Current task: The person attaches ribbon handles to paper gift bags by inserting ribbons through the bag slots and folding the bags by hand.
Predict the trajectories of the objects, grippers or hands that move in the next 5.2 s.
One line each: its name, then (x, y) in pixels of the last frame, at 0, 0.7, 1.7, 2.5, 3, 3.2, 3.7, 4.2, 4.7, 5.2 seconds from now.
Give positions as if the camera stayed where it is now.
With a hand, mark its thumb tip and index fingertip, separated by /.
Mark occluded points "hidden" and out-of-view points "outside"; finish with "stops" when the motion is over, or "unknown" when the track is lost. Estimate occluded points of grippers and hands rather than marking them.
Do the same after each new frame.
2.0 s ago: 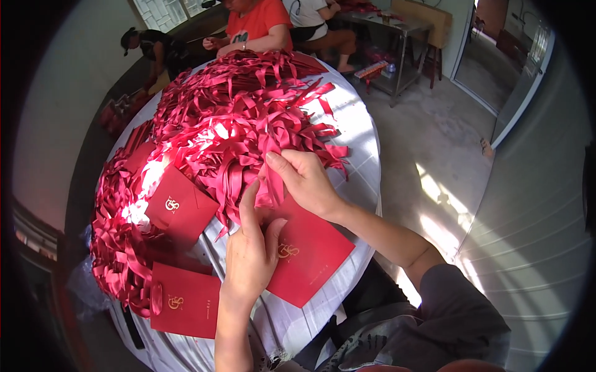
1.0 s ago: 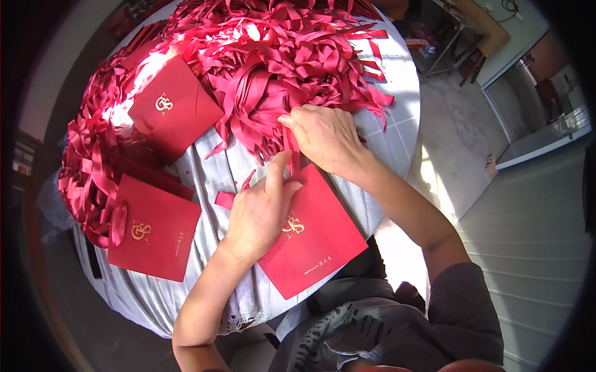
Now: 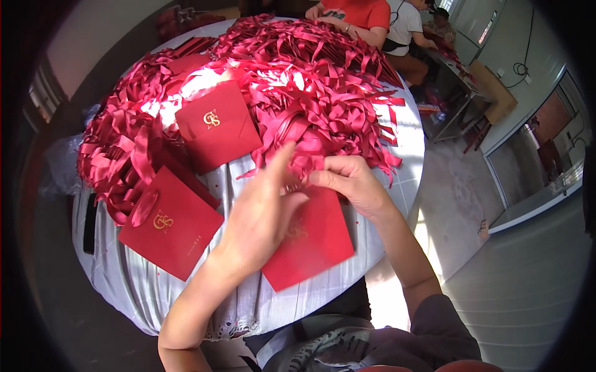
red paper gift bag with ribbon handles: (307, 237) (285, 235) (274, 272) (276, 283) (274, 277) (274, 278) (293, 279) (234, 279) (162, 239) (162, 240)
left hand: (290, 202)/(282, 148) (234, 180)/(248, 180) (307, 291)/(313, 255) (329, 315)/(333, 269) (332, 318)/(338, 272) (331, 319)/(338, 272) (328, 313)/(334, 268) (300, 299)/(314, 261) (218, 270)/(215, 239) (218, 259)/(215, 231)
right hand: (311, 175)/(313, 185) (301, 168)/(317, 170) (282, 210)/(278, 206) (250, 231)/(256, 215) (244, 229)/(243, 225) (240, 231)/(243, 226) (307, 210)/(317, 205) (266, 222)/(263, 210) (211, 123)/(213, 114) (245, 105)/(249, 97)

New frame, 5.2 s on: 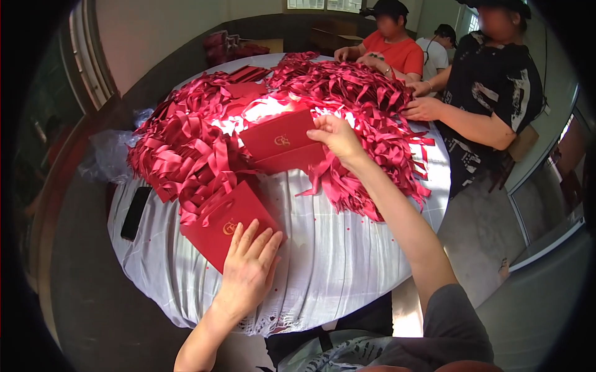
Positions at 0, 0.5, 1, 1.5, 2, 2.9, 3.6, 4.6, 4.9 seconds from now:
red paper gift bag with ribbon handles: (233, 229) (257, 222) stops
red paper gift bag with gold logo: (282, 142) (341, 220) (345, 224) (339, 218) (345, 215) (335, 220) (338, 208) (350, 213) (349, 214)
red satin ribbon: hidden hidden hidden hidden hidden hidden hidden (376, 154) (405, 147)
left hand: (273, 257)/(278, 231) (311, 225)/(323, 191) (305, 232)/(329, 207) (308, 216)/(314, 195) (312, 210)/(319, 194) (321, 213)/(319, 202) (314, 203)/(313, 193) (323, 209)/(322, 202) (321, 209)/(322, 201)
right hand: (309, 133)/(312, 128) (375, 216)/(379, 186) (375, 212)/(374, 194) (405, 109)/(396, 107) (376, 163)/(367, 160) (339, 211)/(344, 202) (388, 151)/(373, 145) (375, 154)/(379, 149) (410, 141)/(409, 129)

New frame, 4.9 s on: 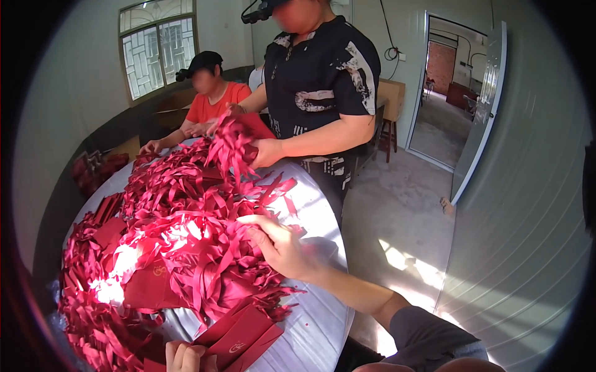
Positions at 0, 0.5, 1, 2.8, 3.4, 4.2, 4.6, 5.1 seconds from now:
red paper gift bag with gold logo: (240, 341) (241, 344) (226, 334) (247, 337) (253, 336) (247, 343) stops
red satin ribbon: (250, 240) (251, 229) (244, 340) (265, 344) (281, 346) outside (254, 360) (224, 343)
left hand: (210, 358)/(204, 353) (213, 359)/(207, 352) (196, 338)/(195, 326) (233, 361)/(230, 349) (227, 356)/(227, 342) (216, 354)/(200, 346) (222, 354)/(220, 342) (221, 354)/(219, 341)
right hand: (251, 229)/(243, 216) (246, 201)/(228, 206) (207, 308)/(200, 294) (240, 348)/(251, 343) (240, 349)/(242, 335) (215, 343)/(212, 335) (179, 304)/(183, 304) (141, 283)/(144, 284)

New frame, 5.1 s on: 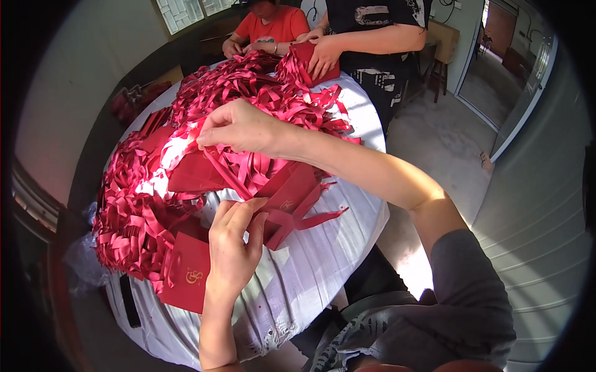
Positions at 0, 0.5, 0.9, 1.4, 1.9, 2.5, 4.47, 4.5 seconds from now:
red paper gift bag with gold logo: (289, 203) (281, 201) (277, 198) (278, 201) (287, 199) (289, 198) (300, 210) (300, 210)
red satin ribbon: (265, 206) (269, 209) (271, 212) (289, 222) (311, 205) (299, 203) (307, 198) (308, 197)
left hand: (260, 218)/(262, 200) (252, 211)/(249, 197) (250, 210)/(245, 196) (246, 208)/(245, 197) (257, 206)/(262, 187) (276, 186)/(273, 172) (294, 196)/(298, 178) (293, 197)/(297, 178)
right hand: (199, 141)/(200, 146) (233, 149)/(238, 141) (283, 221)/(289, 212) (326, 241)/(325, 231) (368, 204)/(367, 199) (345, 172)/(339, 172) (308, 187)/(316, 188) (308, 187)/(316, 187)

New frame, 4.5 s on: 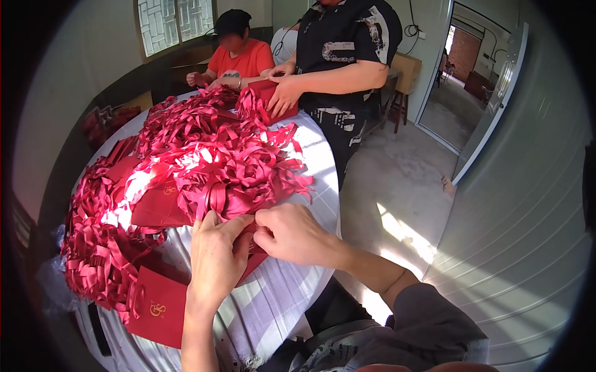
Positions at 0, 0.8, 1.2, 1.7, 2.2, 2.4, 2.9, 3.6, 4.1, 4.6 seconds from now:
red paper gift bag with gold logo: (251, 249) (258, 246) (261, 245) (261, 239) (258, 238) (259, 239) (261, 237) (259, 234) (251, 250) (255, 287)
red satin ribbon: (259, 237) (271, 238) (276, 237) (238, 196) (245, 192) (247, 194) (250, 193) (256, 198) (239, 212) (236, 263)
left hand: (244, 237)/(247, 219) (244, 240)/(235, 217) (243, 238)/(239, 223) (243, 237)/(243, 230) (246, 235)/(242, 226) (246, 235)/(243, 228) (249, 237)/(245, 231) (250, 234)/(244, 230) (230, 229)/(224, 227) (211, 262)/(227, 268)
right hand: (258, 227)/(267, 227) (254, 226)/(263, 223) (248, 228)/(248, 227) (220, 147)/(217, 152) (251, 212)/(235, 214) (251, 215)/(238, 216) (260, 211)/(244, 213) (244, 214)/(251, 206) (235, 195)/(235, 193) (234, 230)/(236, 231)

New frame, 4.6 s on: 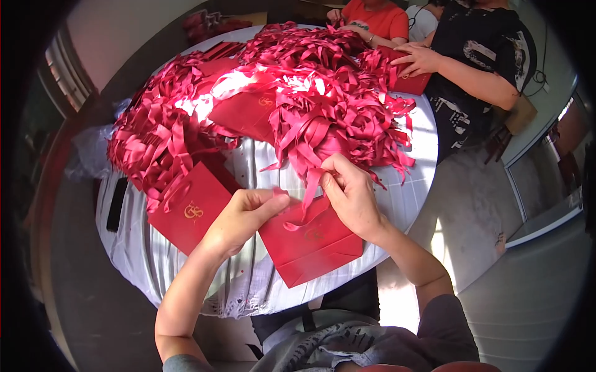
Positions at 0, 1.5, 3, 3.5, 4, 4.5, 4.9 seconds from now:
red paper gift bag with gold logo: (311, 238) (312, 253) (274, 256) (278, 223) (270, 208) (265, 201) (265, 205)
red satin ribbon: (305, 205) (299, 198) (251, 215) hidden hidden hidden hidden
left hand: (281, 192)/(292, 204) (275, 201)/(272, 202) (291, 275)/(253, 198) (253, 199)/(245, 185) (247, 202)/(218, 177) (251, 211)/(254, 206) (245, 217)/(241, 206)
right hand: (322, 171)/(324, 173) (303, 210)/(307, 198) (258, 208)/(264, 194) (271, 185)/(276, 178) (275, 194)/(283, 183) (275, 208)/(277, 206) (273, 214)/(282, 212)

